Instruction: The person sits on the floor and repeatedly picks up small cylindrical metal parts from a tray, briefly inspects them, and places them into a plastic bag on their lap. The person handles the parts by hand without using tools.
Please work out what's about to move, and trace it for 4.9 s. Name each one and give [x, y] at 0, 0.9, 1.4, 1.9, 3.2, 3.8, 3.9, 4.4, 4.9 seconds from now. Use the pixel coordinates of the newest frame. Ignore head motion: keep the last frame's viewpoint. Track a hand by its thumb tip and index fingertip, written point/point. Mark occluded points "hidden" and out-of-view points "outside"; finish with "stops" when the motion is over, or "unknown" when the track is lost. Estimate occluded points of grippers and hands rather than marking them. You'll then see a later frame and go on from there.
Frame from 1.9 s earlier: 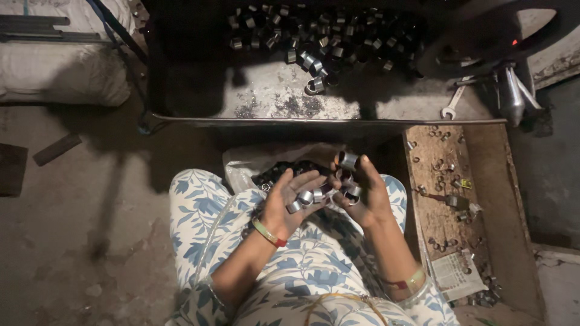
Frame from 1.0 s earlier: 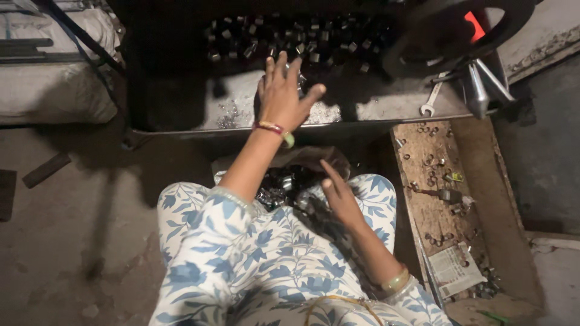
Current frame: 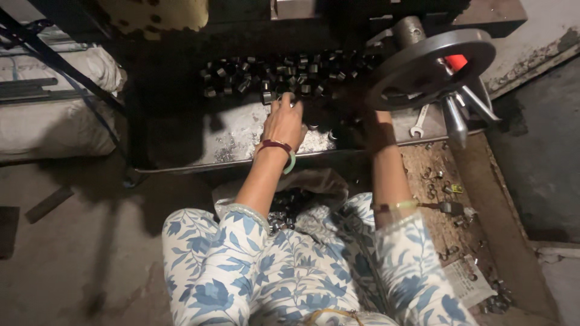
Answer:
handful of shiny metal sleeves: [290, 102] [272, 236] [276, 241] [278, 249] [285, 246] [273, 233] [270, 231] [277, 222] hidden
handful of shiny metal sleeves: hidden hidden hidden hidden hidden hidden hidden [338, 198] [316, 219]
left hand: [303, 128]/[299, 108] [276, 225]/[281, 208] [281, 226]/[287, 214] [284, 232]/[291, 221] [291, 234]/[298, 224] [264, 219]/[282, 212] [262, 219]/[278, 213] [271, 209]/[278, 200] [323, 133]/[306, 113]
right hand: [357, 99]/[353, 93] [570, 158]/[568, 153] [357, 147]/[360, 138] [332, 139]/[336, 126] [574, 66]/[565, 58] [334, 117]/[338, 108] [337, 108]/[338, 94] [346, 192]/[336, 188] [325, 215]/[314, 208]

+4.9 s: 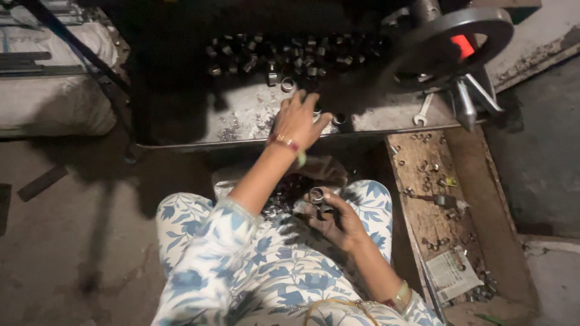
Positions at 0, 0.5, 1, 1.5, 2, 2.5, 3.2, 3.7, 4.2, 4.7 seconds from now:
small steel sleeve: [317, 114] [296, 110] [272, 106] [276, 130] [280, 156] [274, 204] [269, 201] [275, 198] [281, 196] hidden
small steel sleeve: [339, 119] hidden hidden hidden [279, 165] [275, 214] [272, 213] [279, 211] [284, 209] hidden
left hand: [330, 114]/[314, 93] [355, 132]/[341, 130] [280, 104]/[269, 97] [293, 99]/[282, 98] [269, 135]/[286, 139] [271, 184]/[286, 189] [264, 187]/[280, 187] [271, 180]/[290, 179] [278, 181]/[292, 176] [300, 128]/[300, 110]
right hand: [328, 196]/[317, 189] [319, 193]/[313, 180] [314, 109]/[328, 90] [303, 93]/[314, 74] [308, 135]/[304, 116] [278, 115]/[281, 94] [317, 114]/[325, 107] [316, 142]/[312, 132] [299, 195]/[300, 178] [318, 126]/[326, 94]

